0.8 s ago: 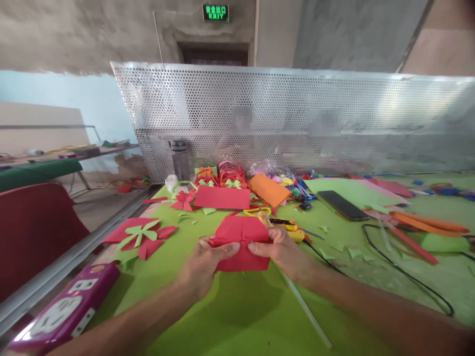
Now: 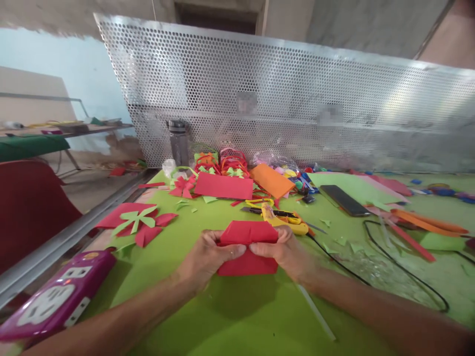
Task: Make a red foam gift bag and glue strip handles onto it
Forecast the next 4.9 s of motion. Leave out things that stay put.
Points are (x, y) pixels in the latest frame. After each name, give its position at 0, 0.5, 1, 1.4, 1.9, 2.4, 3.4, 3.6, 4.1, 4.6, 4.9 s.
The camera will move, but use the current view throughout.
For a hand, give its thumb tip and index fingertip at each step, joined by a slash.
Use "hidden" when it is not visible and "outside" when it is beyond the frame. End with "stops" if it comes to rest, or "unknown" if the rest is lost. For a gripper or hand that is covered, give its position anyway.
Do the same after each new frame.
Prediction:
left hand: (251, 251)/(249, 242) (249, 245)/(250, 237) (244, 242)/(239, 241) (234, 249)/(241, 243) (236, 252)/(242, 230) (249, 245)/(242, 233) (248, 243)/(238, 232) (248, 245)/(241, 235) (244, 252)/(251, 260) (237, 244)/(237, 254) (235, 242)/(236, 253)
right hand: (250, 251)/(249, 249) (251, 249)/(246, 246) (259, 244)/(245, 243) (273, 254)/(248, 251) (272, 250)/(254, 254) (269, 256)/(246, 258) (258, 242)/(257, 248) (256, 243)/(255, 250) (252, 247)/(254, 260) (261, 237)/(266, 249) (263, 235)/(268, 247)

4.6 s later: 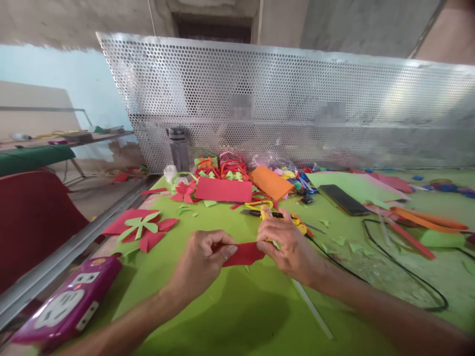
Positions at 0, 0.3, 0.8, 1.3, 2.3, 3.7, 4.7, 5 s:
left hand: (235, 247)/(236, 257) (234, 246)/(235, 256) (245, 257)/(250, 270) (239, 246)/(241, 252) (237, 247)/(244, 253) (231, 244)/(234, 257) (233, 251)/(233, 267) (239, 255)/(238, 275)
right hand: (258, 240)/(264, 252) (261, 237)/(265, 250) (261, 250)/(255, 264) (266, 243)/(267, 257) (266, 244)/(268, 257) (259, 244)/(261, 257) (257, 250)/(253, 261) (257, 258)/(254, 273)

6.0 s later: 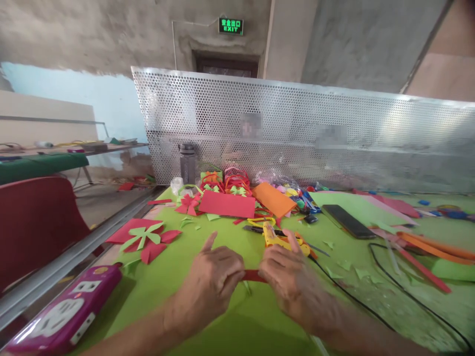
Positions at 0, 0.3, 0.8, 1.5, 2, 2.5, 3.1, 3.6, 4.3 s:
small folded red foam bag piece: (252, 275) (252, 267) (253, 269) (248, 269) (247, 271) (249, 265) (247, 274) (256, 297) (224, 260)
left hand: (241, 267)/(243, 285) (238, 260)/(240, 270) (241, 264)/(245, 272) (234, 258)/(235, 273) (239, 258)/(239, 265) (242, 257)/(238, 265) (233, 240)/(246, 256) (261, 312)/(275, 314) (228, 236)/(242, 249)
right hand: (268, 268)/(265, 285) (267, 258)/(268, 274) (268, 262)/(269, 277) (265, 258)/(264, 271) (268, 248)/(268, 260) (274, 246)/(273, 257) (274, 247)/(273, 253) (263, 288)/(256, 287) unknown

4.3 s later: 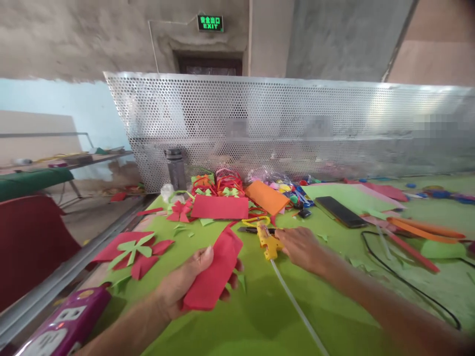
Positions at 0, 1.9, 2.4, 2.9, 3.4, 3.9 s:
small folded red foam bag piece: (215, 270) (218, 242) (224, 238) stops
long red foam sheet: (220, 208) (220, 208) (220, 208) (220, 208) (207, 182) (216, 233)
left hand: (217, 244)/(234, 256) (208, 233)/(207, 238) (204, 198)/(201, 195) (209, 192)/(207, 188) (192, 178)/(193, 177) (194, 226)/(187, 226)

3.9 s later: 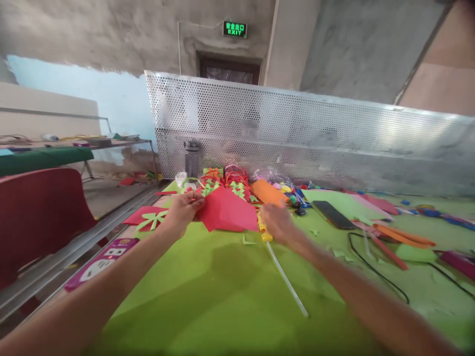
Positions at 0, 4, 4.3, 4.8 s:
long red foam sheet: (226, 211) (228, 275) (225, 278) (225, 284)
left hand: (211, 202)/(204, 203) (210, 277)/(213, 287) (205, 272)/(197, 284) (197, 263)/(199, 257)

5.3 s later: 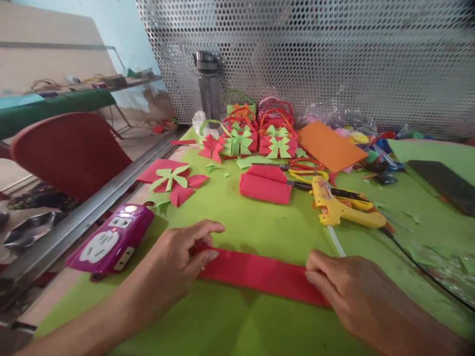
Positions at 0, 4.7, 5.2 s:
long red foam sheet: (260, 275) (265, 289) (264, 286)
left hand: (215, 245)/(222, 232) (254, 322)/(263, 296) outside/(268, 298)

